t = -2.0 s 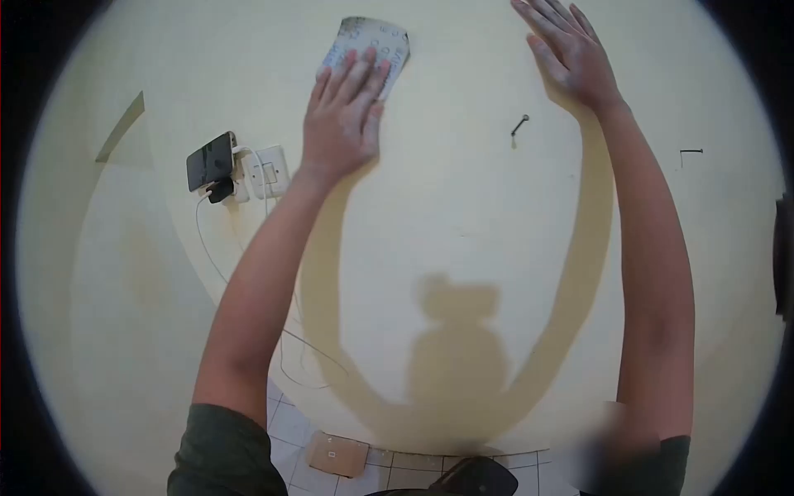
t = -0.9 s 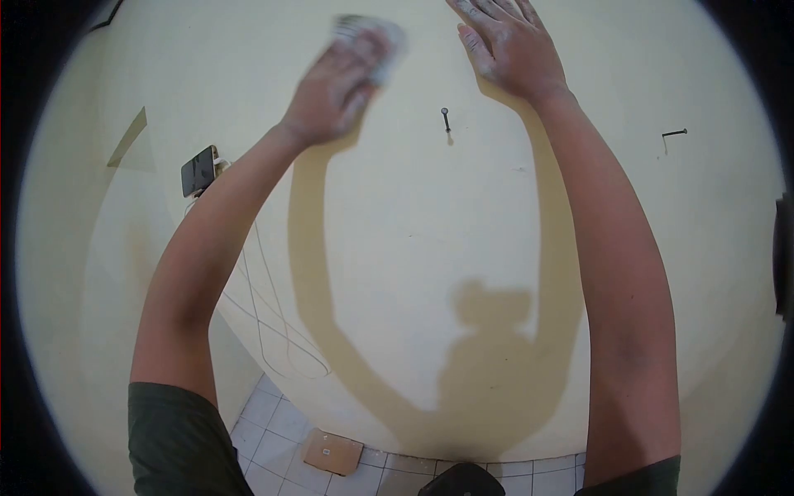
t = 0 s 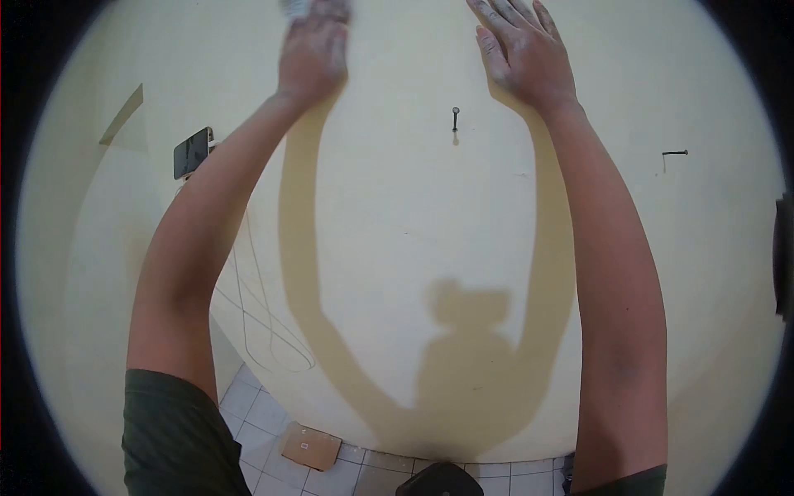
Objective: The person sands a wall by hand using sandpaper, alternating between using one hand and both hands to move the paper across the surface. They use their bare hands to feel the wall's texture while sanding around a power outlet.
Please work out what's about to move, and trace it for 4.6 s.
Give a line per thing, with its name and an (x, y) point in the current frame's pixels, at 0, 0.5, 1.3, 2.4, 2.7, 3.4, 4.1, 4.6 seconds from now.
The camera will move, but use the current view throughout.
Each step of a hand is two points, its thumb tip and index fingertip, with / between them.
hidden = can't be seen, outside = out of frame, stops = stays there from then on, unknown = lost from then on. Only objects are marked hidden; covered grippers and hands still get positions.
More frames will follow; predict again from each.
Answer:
sandpaper sheet with printed backing: (310, 7) (317, 14) (358, 10) (403, 110) (359, 90) (356, 68) (384, 62) (346, 30)
left hand: (352, 41)/(374, 15) (342, 45)/(345, 8) (368, 44)/(384, 16) (394, 148)/(420, 120) (380, 136)/(394, 101) (356, 99)/(370, 70) (379, 90)/(396, 61) (356, 65)/(373, 36)
right hand: (490, 31)/outside (485, 27)/outside (495, 29)/outside (475, 51)/(453, 14) (466, 55)/(450, 18) unknown

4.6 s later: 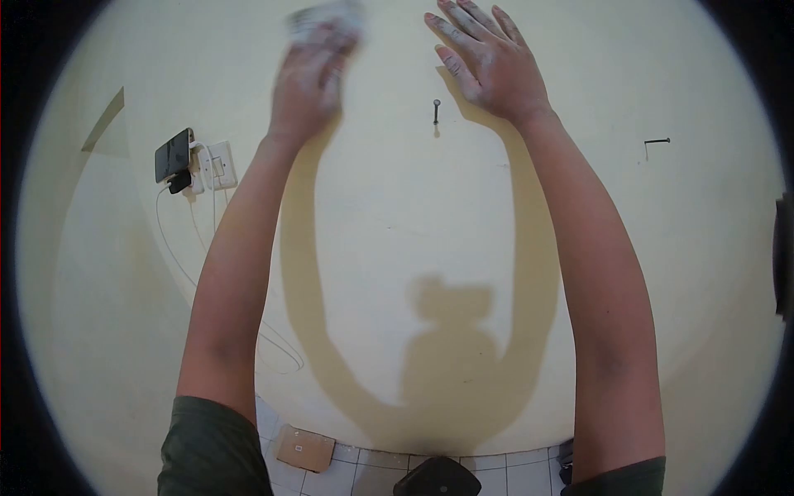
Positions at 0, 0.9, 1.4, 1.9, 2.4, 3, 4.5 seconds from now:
sandpaper sheet with printed backing: (326, 26) (303, 53) (231, 43) (252, 7) outside (254, 39) outside
left hand: (336, 61)/(353, 31) (312, 110)/(318, 75) (298, 103)/(286, 66) (279, 149)/(279, 102) stops
right hand: (445, 50)/(436, 12) (341, 67)/(295, 50) (262, 38)/(234, 30) (255, 32)/(240, 4) outside (284, 61)/(250, 60) outside

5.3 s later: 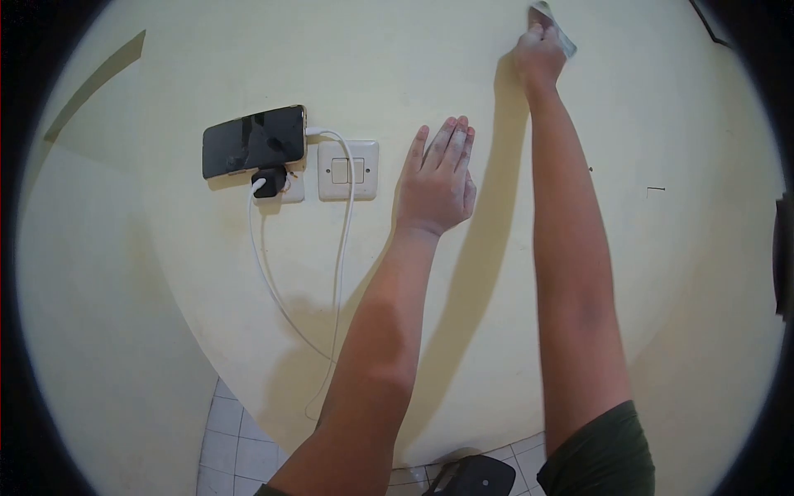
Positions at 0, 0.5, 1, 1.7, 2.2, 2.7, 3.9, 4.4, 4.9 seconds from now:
sandpaper sheet with printed backing: (551, 31) (532, 37) (542, 42) (530, 38) (490, 23) (399, 103) (422, 93) (540, 38) (601, 88)
left hand: (461, 173)/(469, 128) (462, 173)/(470, 129) (460, 174)/(470, 129) (462, 174)/(470, 129) (463, 175)/(467, 131) (472, 194)/(481, 157) (485, 220)/(500, 197) (481, 202)/(495, 170) (457, 171)/(461, 122)
right hand: (524, 26)/(521, 12) (496, 37)/(500, 17) (520, 45)/(521, 28) (512, 53)/(509, 31) (453, 41)/(443, 21) (438, 123)/(386, 123) (454, 122)/(418, 114) (516, 51)/(510, 37) (569, 69)/(592, 66)

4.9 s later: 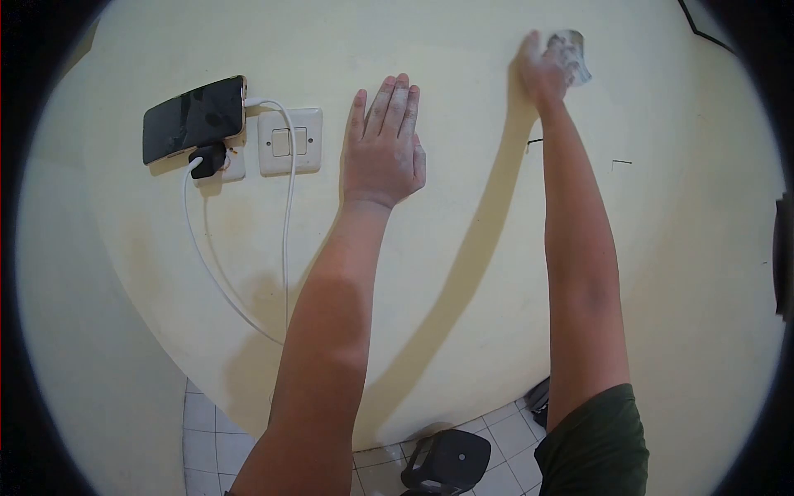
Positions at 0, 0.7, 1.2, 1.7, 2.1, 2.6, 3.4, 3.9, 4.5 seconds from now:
sandpaper sheet with printed backing: (567, 58) (402, 84) (402, 85) (386, 67) (472, 63) (468, 28) (507, 94) (495, 124) (496, 131)
left hand: (408, 138)/(412, 86) (429, 150)/(443, 97) (418, 137)/(416, 81) (421, 86)/(410, 54) (490, 86)/(479, 47) (477, 66)/(486, 49) (492, 122)/(518, 99) (484, 158)/(506, 123) (491, 157)/(503, 127)
right hand: (533, 38)/(558, 37) (420, 149)/(393, 114) (555, 61)/(542, 33) (575, 88)/(567, 65) (572, 89)/(567, 65) (572, 89)/(570, 66) (557, 102)/(564, 76) (567, 111)/(571, 85) (557, 124)/(564, 96)

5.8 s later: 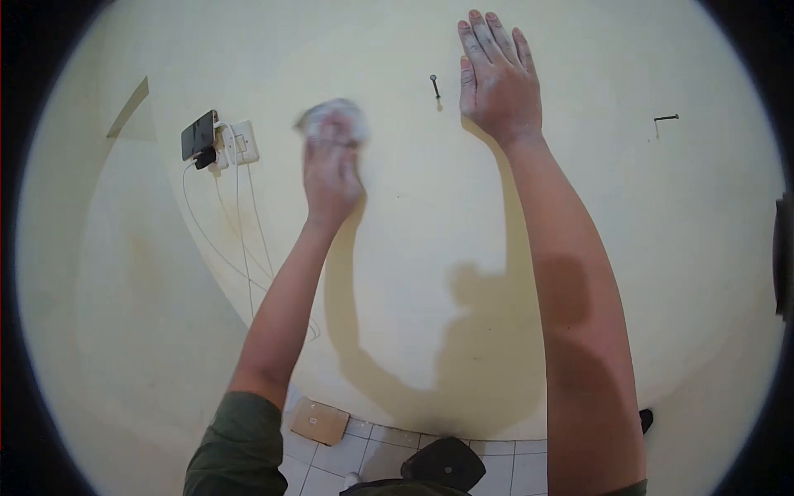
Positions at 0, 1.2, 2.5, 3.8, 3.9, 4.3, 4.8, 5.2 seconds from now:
sandpaper sheet with printed backing: (333, 125) (357, 94) (429, 192) (336, 154) (320, 159) (300, 111) (270, 128) (309, 107)
left hand: (347, 154)/(346, 119) (368, 127)/(387, 93) (429, 222)/(451, 199) (327, 229)/(323, 197) stops
right hand: (468, 60)/(470, 20) (465, 64)/(472, 22) (487, 86)/(490, 48) (321, 181)/(328, 141) (317, 180)/(317, 140) (296, 142)/(286, 109) (285, 149)/(258, 145) (326, 124)/(299, 122)

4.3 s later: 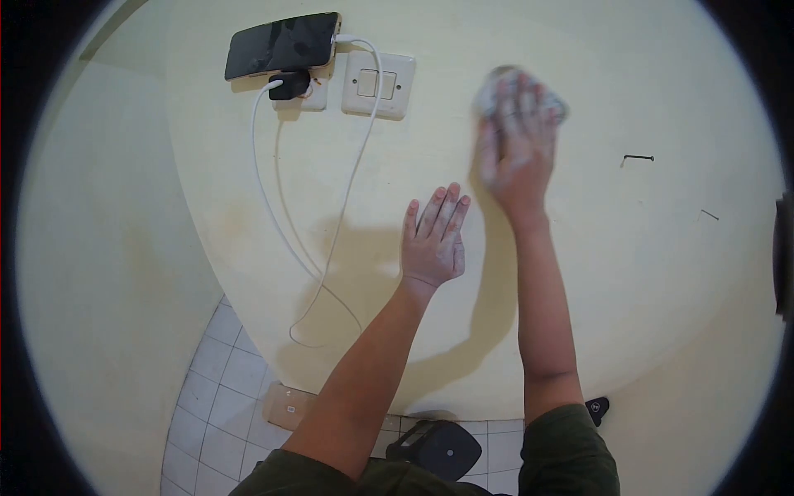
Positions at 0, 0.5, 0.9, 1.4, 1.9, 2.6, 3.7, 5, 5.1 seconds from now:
sandpaper sheet with printed backing: (521, 99) (457, 90) (516, 95) (497, 117) (523, 133) (616, 195) (592, 178) (591, 170) (481, 140)
left hand: (453, 235)/(461, 195) (454, 235)/(465, 196) (454, 233)/(465, 194) (455, 233)/(462, 196) (448, 226)/(427, 185) (449, 229)/(436, 185) stops
right hand: (484, 126)/(499, 82) (465, 127)/(426, 104) (525, 124)/(496, 103) (475, 155)/(463, 126) (469, 158)/(471, 121) (559, 176)/(605, 172) (549, 150)/(584, 138) (547, 158)/(577, 137) (461, 180)/(449, 141)

